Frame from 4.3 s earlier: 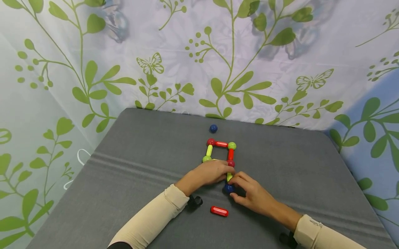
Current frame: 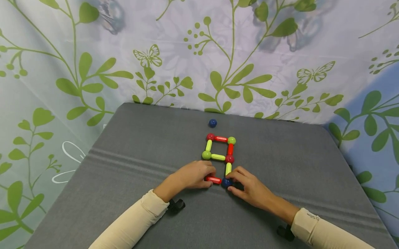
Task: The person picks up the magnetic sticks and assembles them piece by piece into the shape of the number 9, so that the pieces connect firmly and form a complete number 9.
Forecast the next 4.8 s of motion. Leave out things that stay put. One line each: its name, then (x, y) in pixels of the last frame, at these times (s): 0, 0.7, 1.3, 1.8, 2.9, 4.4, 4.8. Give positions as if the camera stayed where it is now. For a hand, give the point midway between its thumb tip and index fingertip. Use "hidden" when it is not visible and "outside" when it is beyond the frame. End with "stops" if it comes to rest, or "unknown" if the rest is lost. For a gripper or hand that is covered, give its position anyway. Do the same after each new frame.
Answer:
left hand: (215, 182) (215, 182) (215, 181) (215, 181) (208, 159) (216, 123) (214, 123)
right hand: (230, 186) (230, 185) (229, 184) (224, 182) (220, 183) stops

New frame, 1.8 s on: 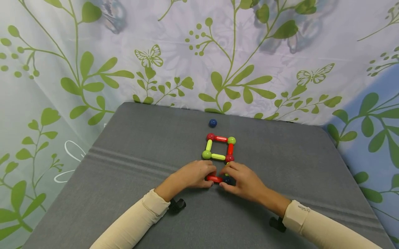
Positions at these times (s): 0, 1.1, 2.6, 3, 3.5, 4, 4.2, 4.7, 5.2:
blue magnetic ball: (213, 123) (213, 123) (212, 122) (210, 123) (203, 132) (201, 161) (200, 165) (203, 173) (203, 176)
left hand: (215, 181) (209, 159) (216, 123) (214, 124) (206, 135) (203, 165) (202, 169) (204, 176) (205, 180)

